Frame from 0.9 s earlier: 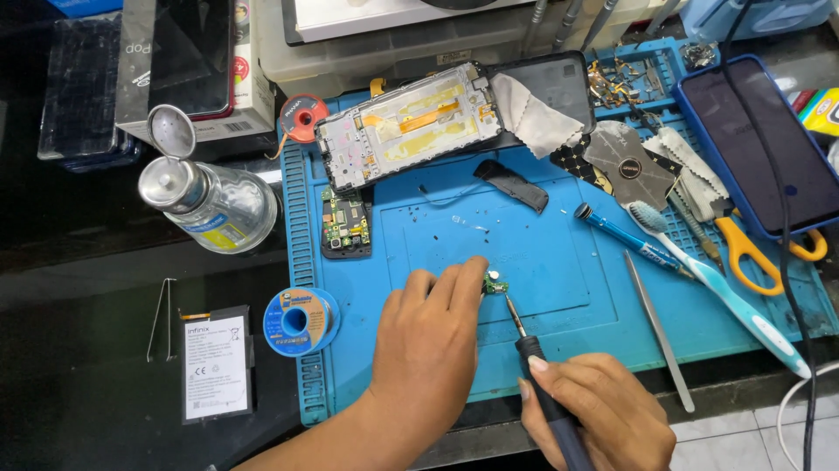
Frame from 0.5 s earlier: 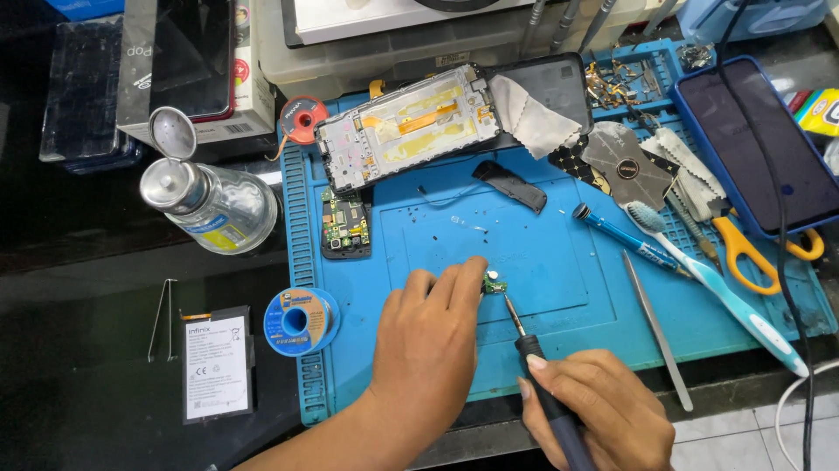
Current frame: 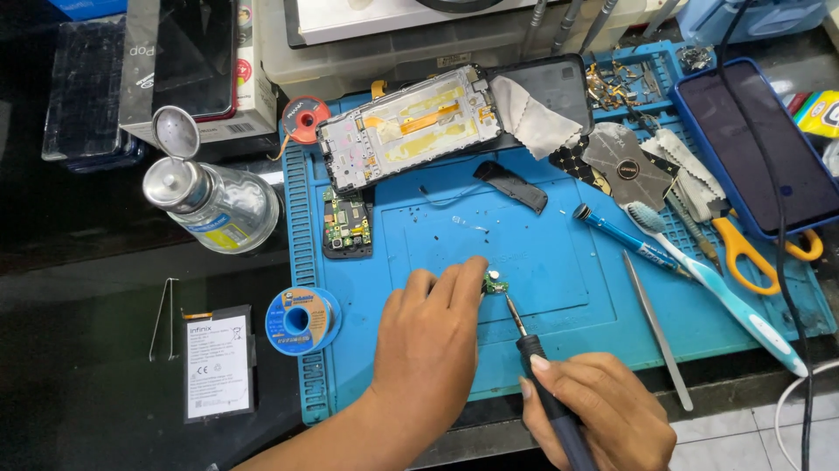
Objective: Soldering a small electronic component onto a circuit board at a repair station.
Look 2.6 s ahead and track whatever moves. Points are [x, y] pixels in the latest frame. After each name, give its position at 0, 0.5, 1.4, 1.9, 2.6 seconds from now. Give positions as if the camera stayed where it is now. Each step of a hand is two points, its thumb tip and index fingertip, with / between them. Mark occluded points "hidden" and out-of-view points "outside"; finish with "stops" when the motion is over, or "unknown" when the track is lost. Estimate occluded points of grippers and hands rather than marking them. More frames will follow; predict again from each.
soldering iron with dark handle: [547, 385] [548, 387] [551, 382] [579, 382] [595, 378]
small green circuit board: [493, 284] [493, 284] [494, 284] [502, 299] [504, 298]
left hand: [455, 302]/[479, 273] [444, 310]/[479, 273] [443, 314]/[479, 272] [454, 326]/[499, 280] [491, 324]/[483, 302]
right hand: [521, 376]/[535, 370] [526, 376]/[537, 366] [528, 376]/[541, 358] [556, 381]/[578, 358] [569, 378]/[594, 352]

